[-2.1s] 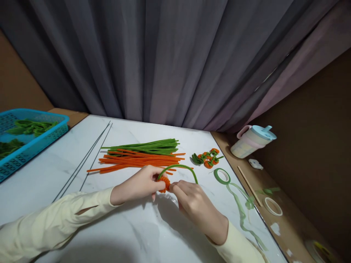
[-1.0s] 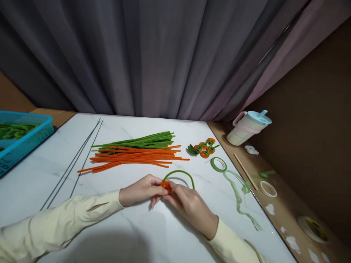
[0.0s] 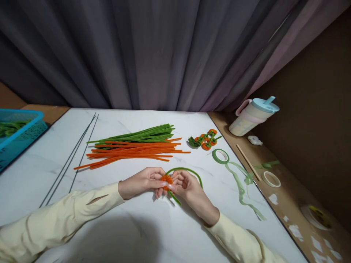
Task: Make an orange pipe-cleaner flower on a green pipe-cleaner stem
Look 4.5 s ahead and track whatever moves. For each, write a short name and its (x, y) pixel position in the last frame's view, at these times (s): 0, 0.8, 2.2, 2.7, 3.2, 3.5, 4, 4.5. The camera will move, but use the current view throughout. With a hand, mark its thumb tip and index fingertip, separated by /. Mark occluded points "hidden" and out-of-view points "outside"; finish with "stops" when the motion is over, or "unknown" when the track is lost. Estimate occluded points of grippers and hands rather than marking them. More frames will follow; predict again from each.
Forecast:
orange pipe-cleaner flower on a green stem: (167, 182) (166, 179) (164, 176) (161, 191) (161, 189) (162, 189) (162, 192) (164, 190)
left hand: (170, 183)/(167, 182) (169, 177)/(166, 180) (166, 175)/(161, 178) (158, 194)/(161, 198) (158, 192)/(163, 198) (160, 190)/(163, 197) (159, 193)/(161, 201) (163, 191)/(166, 192)
right hand: (168, 185)/(173, 179) (169, 182)/(171, 178) (164, 189)/(168, 192) (182, 162)/(177, 175) (202, 151)/(200, 165) (180, 177)/(178, 175) (175, 189)/(165, 195) (174, 184)/(166, 185)

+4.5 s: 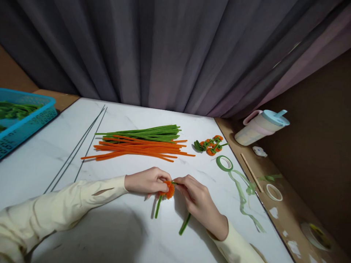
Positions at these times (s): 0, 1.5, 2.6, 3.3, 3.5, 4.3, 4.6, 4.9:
orange pipe-cleaner flower on a green stem: (169, 190) (169, 172) (166, 177) (167, 178) (167, 183) (167, 180) (168, 182) (168, 174)
left hand: (168, 191)/(170, 193) (171, 173)/(169, 178) (167, 180)/(168, 182) (168, 180)/(169, 176) (168, 185)/(170, 182) (170, 181)/(170, 176) (170, 182)/(170, 178) (173, 172)/(170, 171)
right hand: (180, 185)/(172, 186) (177, 188)/(176, 195) (181, 195)/(179, 200) (181, 181)/(177, 187) (180, 181)/(177, 188) (176, 181)/(176, 188) (175, 180)/(176, 188) (177, 182)/(173, 177)

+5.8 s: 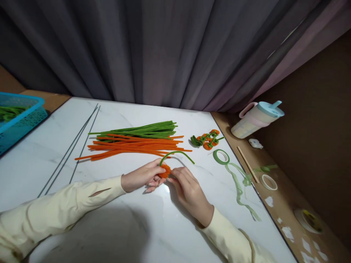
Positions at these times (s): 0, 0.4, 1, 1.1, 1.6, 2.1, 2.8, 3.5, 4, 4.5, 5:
left hand: (167, 170)/(167, 169) (167, 171)/(168, 170) (168, 168)/(168, 169) (168, 168)/(169, 167) (169, 169)/(169, 172) (168, 172)/(169, 174) (167, 167)/(173, 173) (172, 183)/(172, 178) (168, 166)/(175, 171) (172, 174)/(172, 180) (169, 166)/(172, 180)
right hand: (172, 178)/(168, 176) (176, 178)/(167, 176) (175, 179)/(169, 175) (174, 179)/(169, 176) (175, 177)/(168, 174) (177, 180)/(166, 177) (177, 180)/(169, 181) (175, 180)/(169, 184) (180, 179)/(173, 183) (181, 185)/(170, 186) (183, 185)/(171, 182)

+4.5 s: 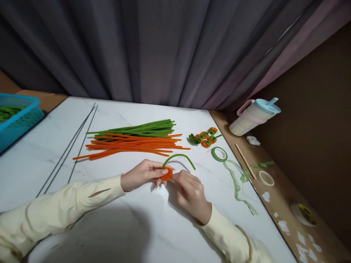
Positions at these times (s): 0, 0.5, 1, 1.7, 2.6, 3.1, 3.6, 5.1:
orange pipe-cleaner flower on a green stem: (167, 174) (168, 172) (168, 173) (167, 170) (166, 170) (165, 172) (166, 178) (184, 149)
left hand: (170, 172)/(171, 178) (167, 164)/(170, 177) (168, 166)/(170, 179) (168, 165)/(168, 174) (168, 166)/(166, 170) (166, 168)/(169, 170) (170, 173)/(169, 179) (170, 147)/(188, 144)
right hand: (180, 182)/(169, 184) (181, 182)/(170, 180) (180, 181)/(170, 182) (174, 177)/(169, 177) (172, 178)/(167, 176) (172, 177)/(167, 177) (169, 176)/(164, 181) (193, 155)/(183, 158)

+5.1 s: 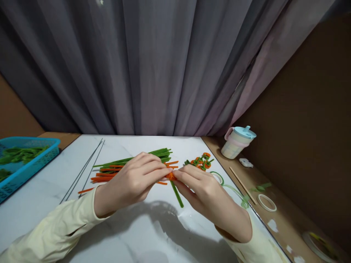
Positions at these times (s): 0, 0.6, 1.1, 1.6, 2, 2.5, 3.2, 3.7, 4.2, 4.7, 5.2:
orange pipe-cleaner flower on a green stem: (171, 176) (172, 176) (172, 173) (173, 174) (172, 175) (172, 172) (174, 178) (170, 185) (169, 188) (169, 182) (167, 181)
left hand: (161, 175)/(174, 172) (161, 178)/(174, 178) (165, 176)/(173, 175) (164, 177)/(172, 179) (165, 179)/(172, 180) (166, 174)/(171, 174) (164, 179)/(174, 176) (170, 186)/(176, 184) (168, 191)/(178, 189) (166, 184)/(174, 184) (163, 181)/(171, 182)
right hand: (177, 180)/(172, 183) (180, 181)/(172, 183) (176, 175)/(169, 177) (170, 177)/(173, 179) (172, 177)/(175, 182) (182, 166)/(175, 166) (186, 180)/(180, 191) (183, 177)/(181, 189) (188, 178)/(184, 193) (191, 189)/(180, 195) (192, 187)/(181, 194)

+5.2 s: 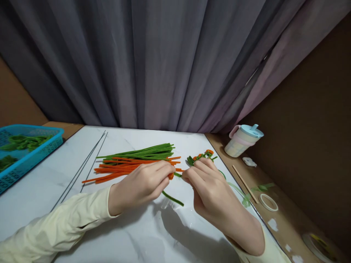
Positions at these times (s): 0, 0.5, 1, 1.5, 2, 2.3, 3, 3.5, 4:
orange pipe-cleaner flower on a green stem: (172, 175) (173, 175) (171, 174) (173, 172) (172, 175) (175, 170) (174, 171) (173, 169) (171, 167)
left hand: (168, 175)/(175, 177) (171, 173)/(176, 174) (167, 170)/(176, 172) (176, 176)/(183, 170) (176, 180)/(184, 177) (173, 172)/(179, 172) (174, 171)/(177, 174) (174, 166)/(176, 167) (172, 163)/(176, 164)
right hand: (198, 183)/(186, 189) (178, 179)/(181, 187) (173, 179)/(170, 183) (182, 178)/(178, 187) (181, 180)/(181, 192) (177, 180)/(173, 185) (167, 177)/(166, 199) (172, 172)/(172, 195) (172, 168)/(166, 191)

